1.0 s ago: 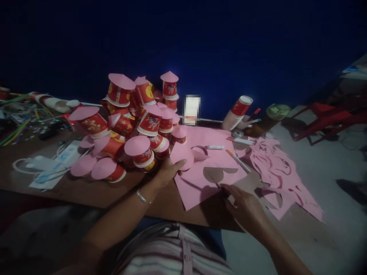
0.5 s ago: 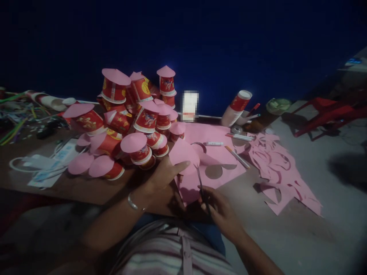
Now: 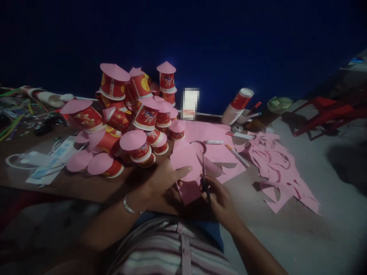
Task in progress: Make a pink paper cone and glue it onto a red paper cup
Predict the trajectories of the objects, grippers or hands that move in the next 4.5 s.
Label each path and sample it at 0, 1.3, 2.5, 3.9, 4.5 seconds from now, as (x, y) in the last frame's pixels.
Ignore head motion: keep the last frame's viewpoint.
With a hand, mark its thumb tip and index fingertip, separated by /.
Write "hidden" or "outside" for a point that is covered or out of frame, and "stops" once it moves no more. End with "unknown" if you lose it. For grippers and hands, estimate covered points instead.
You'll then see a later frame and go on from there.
pink paper sheet with cut-out holes: (209, 170) (210, 174) (212, 174) (204, 180) (205, 184)
left hand: (193, 167)/(190, 163) (193, 168)/(189, 170) (193, 167)/(189, 167) (191, 158)/(187, 160) (196, 167)/(190, 170)
right hand: (202, 191)/(200, 178) (205, 189)/(201, 178) (207, 191)/(201, 183) stops

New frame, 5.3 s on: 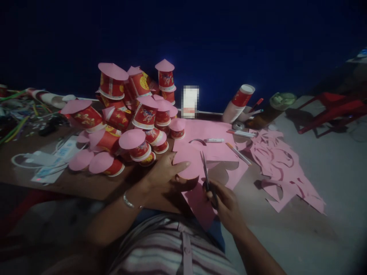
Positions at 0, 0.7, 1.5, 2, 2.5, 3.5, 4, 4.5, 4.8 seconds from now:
left hand: (194, 163)/(191, 165) (190, 159)/(190, 156) (189, 157)/(188, 155) (187, 156)/(187, 150) (188, 157)/(188, 151) (191, 160)/(189, 154) (190, 156)/(189, 150) (190, 159)/(189, 157) (190, 159)/(189, 155)

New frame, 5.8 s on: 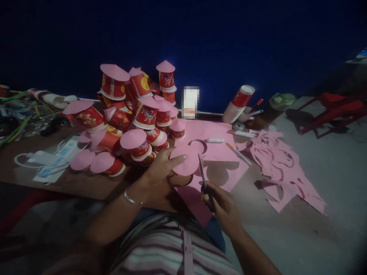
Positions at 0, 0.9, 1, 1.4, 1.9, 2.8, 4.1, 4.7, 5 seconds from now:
scissors: (204, 182) (203, 182) (203, 182) (203, 181) (203, 181) (196, 185) (218, 172) (206, 214) (214, 195)
pink paper circle: (185, 160) (185, 162) (185, 162) (185, 162) (185, 162) (181, 153) (182, 153) (177, 154) (178, 155)
pink paper sheet with cut-out holes: (199, 184) (199, 185) (199, 185) (198, 185) (198, 185) (200, 177) (207, 192) (213, 197) (223, 183)
left hand: (191, 156)/(190, 155) (191, 158)/(189, 156) (191, 159)/(189, 157) (191, 160)/(190, 157) (191, 159)/(189, 157) (185, 152)/(183, 153) (182, 155)/(179, 154) (178, 156)/(176, 153) (177, 156)/(175, 155)
right hand: (204, 192)/(198, 187) (203, 192)/(197, 187) (203, 192)/(197, 185) (203, 192)/(198, 188) (204, 192)/(197, 188) (205, 192)/(198, 181) (224, 184)/(220, 168) (223, 215)/(210, 207) unknown

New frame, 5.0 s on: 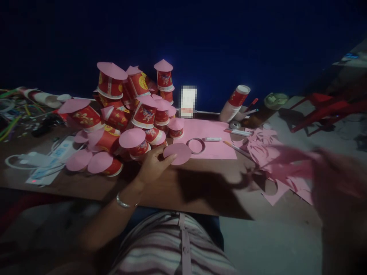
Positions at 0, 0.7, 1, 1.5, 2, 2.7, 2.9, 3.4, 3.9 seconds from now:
scissors: (213, 192) (225, 159) (232, 161) (238, 161) (239, 160) (239, 160) (240, 158) (207, 168) (201, 163)
pink paper circle: (177, 154) (181, 165) (186, 163) (193, 169) (189, 163) (187, 158) (187, 156) (186, 152) (185, 151)
pink paper sheet with cut-out holes: (222, 180) (244, 150) stops
left hand: (176, 154)/(174, 154) (173, 162)/(183, 162) (178, 163)/(186, 162) (185, 163)/(197, 158) (192, 158)/(186, 158) (188, 159)/(185, 158) (189, 157)/(185, 155) (188, 153)/(185, 151) (187, 151)/(185, 147)

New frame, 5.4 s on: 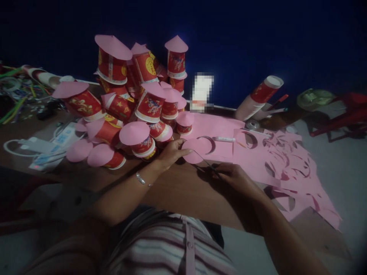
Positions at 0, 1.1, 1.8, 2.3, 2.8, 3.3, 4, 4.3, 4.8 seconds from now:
scissors: (211, 167) (241, 167) (251, 173) stops
pink paper circle: (194, 150) (194, 158) (190, 168) (191, 163) (191, 164) (194, 169) stops
white glue stick: (225, 139) (225, 139) (225, 139) (225, 139) (225, 139) (223, 137) (208, 153) (209, 155) (203, 150)
left hand: (195, 151)/(193, 146) (194, 156)/(191, 150) (190, 164)/(184, 162) (184, 163)/(186, 153) (179, 165)/(182, 163) (192, 160)/(195, 158) (203, 159)/(203, 153) (201, 159)/(203, 154) (197, 154)/(195, 149)
right hand: (210, 172)/(204, 171) (259, 173)/(254, 174) (205, 165)/(204, 165) (204, 175)/(197, 166) (212, 170)/(206, 164) (222, 139)/(219, 140) (209, 155)/(209, 152) (213, 156)/(210, 151) (217, 149)/(210, 145)

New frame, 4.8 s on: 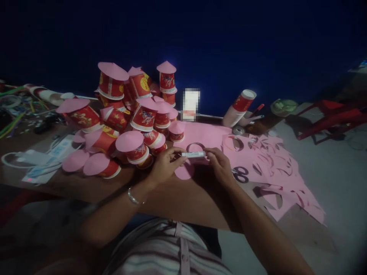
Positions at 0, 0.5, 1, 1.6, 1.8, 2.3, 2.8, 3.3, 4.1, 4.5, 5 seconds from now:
white glue stick: (193, 154) (194, 154) (195, 158) (195, 165) (196, 162) (202, 157) (206, 154) (206, 152) (201, 160) (198, 160) (197, 163)
dark red ring: (196, 150) (205, 148) stops
small clear glue cap: hidden hidden hidden hidden hidden (188, 161) (190, 149) (191, 146) (190, 150) stops
left hand: (188, 158)/(186, 154) (189, 158)/(185, 152) (192, 160)/(190, 151) (197, 170)/(199, 160) (194, 166)/(196, 161) (187, 166)/(188, 160) (189, 153)/(192, 152) (190, 152)/(194, 149) (194, 162)/(195, 160) (193, 162)/(193, 160) (190, 164)/(191, 163)
right hand: (206, 154)/(200, 151) (209, 153)/(204, 154) (198, 162)/(194, 162) (198, 162)/(195, 158) (200, 161)/(197, 157) (208, 154)/(205, 154) (212, 150)/(208, 150) (214, 149)/(211, 150) (211, 150)/(206, 164) (206, 154)/(204, 164) (203, 154)/(200, 168)

